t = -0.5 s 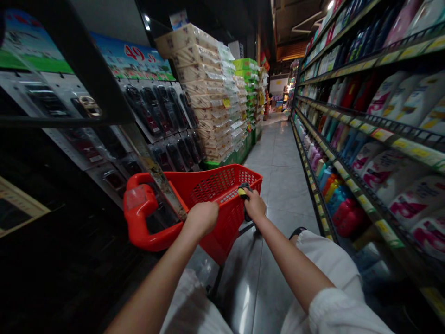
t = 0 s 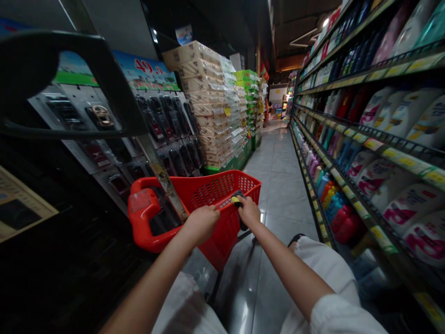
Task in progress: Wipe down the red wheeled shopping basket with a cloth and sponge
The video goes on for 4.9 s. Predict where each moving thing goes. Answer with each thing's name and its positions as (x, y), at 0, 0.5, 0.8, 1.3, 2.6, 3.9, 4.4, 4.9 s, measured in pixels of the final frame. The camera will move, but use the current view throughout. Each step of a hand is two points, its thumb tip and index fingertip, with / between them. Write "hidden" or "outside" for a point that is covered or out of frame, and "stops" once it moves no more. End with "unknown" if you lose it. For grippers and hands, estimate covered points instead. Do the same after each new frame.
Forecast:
red wheeled shopping basket: (209, 207) (203, 208) (202, 208) (200, 202) (202, 198) stops
yellow sponge with dark gray cloth: (237, 199) (221, 209) (231, 202) (209, 204) (218, 215) (247, 193) (212, 213) (240, 201)
left hand: (215, 218)/(218, 219) (154, 183)/(178, 184) (157, 169)/(173, 196) (169, 160)/(181, 185) (172, 162)/(186, 184) (170, 163)/(182, 185) (170, 163)/(183, 186) (167, 166)/(182, 188)
right hand: (242, 208)/(237, 197) (227, 217)/(222, 203) (233, 211)/(229, 200) (215, 212)/(210, 200) (225, 224)/(217, 206) (247, 193)/(246, 188) (212, 219)/(210, 206) (237, 207)/(240, 198)

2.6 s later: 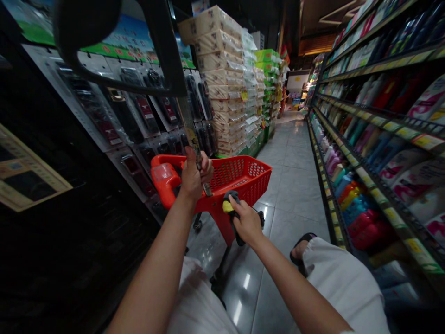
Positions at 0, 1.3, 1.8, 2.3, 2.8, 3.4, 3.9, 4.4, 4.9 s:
yellow sponge with dark gray cloth: (230, 205) (261, 185) (225, 202) (253, 193) (246, 197) (231, 217) (232, 215) (234, 224) (251, 192)
right hand: (238, 216)/(230, 196) (261, 185)/(260, 179) (224, 209)/(222, 195) (250, 199)/(253, 189) (244, 204)/(243, 193) (237, 220)/(225, 209) (234, 218)/(224, 209) (242, 227)/(229, 220) (257, 197)/(249, 189)

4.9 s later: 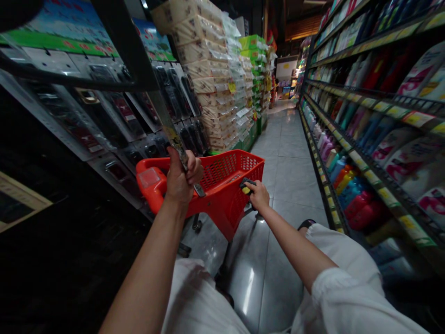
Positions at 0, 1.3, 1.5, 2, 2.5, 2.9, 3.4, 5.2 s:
red wheeled shopping basket: (212, 185) (212, 185) (212, 185) (215, 183) (215, 181) (217, 181) (220, 179) (219, 178)
yellow sponge with dark gray cloth: (246, 187) (226, 213) (234, 222) (239, 216) (238, 215) (236, 215) (244, 188) (243, 217)
right hand: (253, 191)/(244, 184) (230, 224)/(225, 210) (240, 227)/(232, 216) (238, 224)/(239, 208) (237, 223)/(239, 206) (235, 225)/(238, 207) (242, 197)/(247, 184) (239, 221)/(239, 213)

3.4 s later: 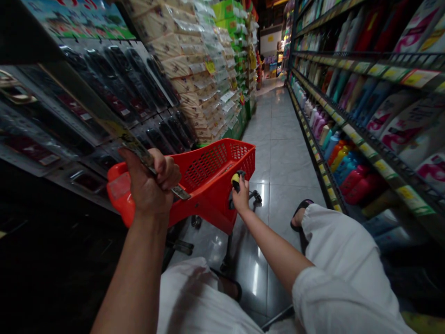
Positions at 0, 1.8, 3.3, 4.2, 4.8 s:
red wheeled shopping basket: (197, 182) (197, 179) (195, 188) (190, 195) (188, 191)
yellow sponge with dark gray cloth: (236, 180) (240, 210) (217, 178) (220, 178) (221, 207)
left hand: (120, 138)/(159, 175) (124, 139)/(155, 172) (142, 132)/(175, 162) (137, 137)/(172, 165) (142, 133)/(176, 162)
right hand: (235, 190)/(239, 175) (235, 214)/(235, 206) (219, 185)/(213, 173) (222, 179)/(216, 172) (227, 218)/(216, 197)

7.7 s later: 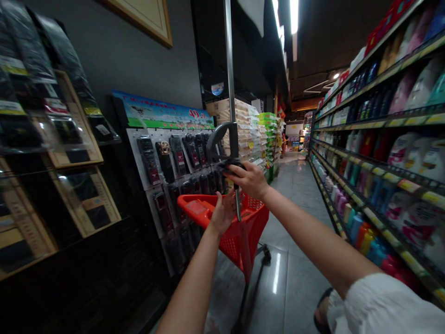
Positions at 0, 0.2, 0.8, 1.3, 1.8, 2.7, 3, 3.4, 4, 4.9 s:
red wheeled shopping basket: (232, 224) (232, 224) (230, 224) (233, 221) (231, 221) (234, 216) (235, 217) (235, 218) (243, 215) (251, 216)
yellow sponge with dark gray cloth: (230, 168) (235, 167) (236, 191) (252, 222) (249, 224) (262, 218) (264, 220) (265, 221) (281, 211) (291, 206)
left hand: (220, 192)/(237, 187) (220, 192)/(237, 187) (219, 192)/(239, 191) (223, 195)/(232, 206) (223, 209)/(223, 216) (244, 207)/(241, 214) (247, 208)/(243, 214) (252, 207)/(247, 213) (225, 206)/(220, 215) (237, 205)/(230, 215)
right hand: (231, 178)/(221, 178) (236, 173)/(225, 171) (241, 197)/(231, 188) (258, 231)/(249, 215) (251, 234)/(247, 216) (261, 224)/(261, 211) (262, 223)/(259, 212) (265, 224)/(259, 216) (281, 215)/(279, 205) (292, 209)/(290, 198)

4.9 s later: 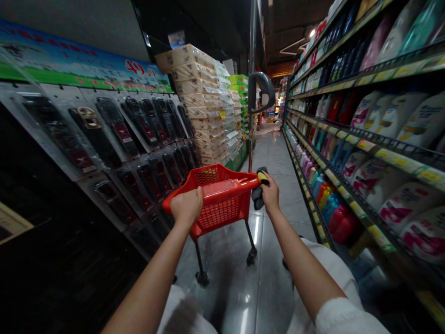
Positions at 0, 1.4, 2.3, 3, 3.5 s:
yellow sponge with dark gray cloth: (261, 179) (261, 177) (243, 183) (248, 178) (245, 174)
left hand: (198, 188)/(194, 199) (208, 193)/(204, 204) (211, 185)/(209, 201) (208, 187)/(207, 201) (212, 192)/(211, 201)
right hand: (262, 183)/(260, 172) (264, 182)/(260, 170) (246, 193)/(241, 176) (252, 185)/(245, 172) (247, 175)/(244, 174)

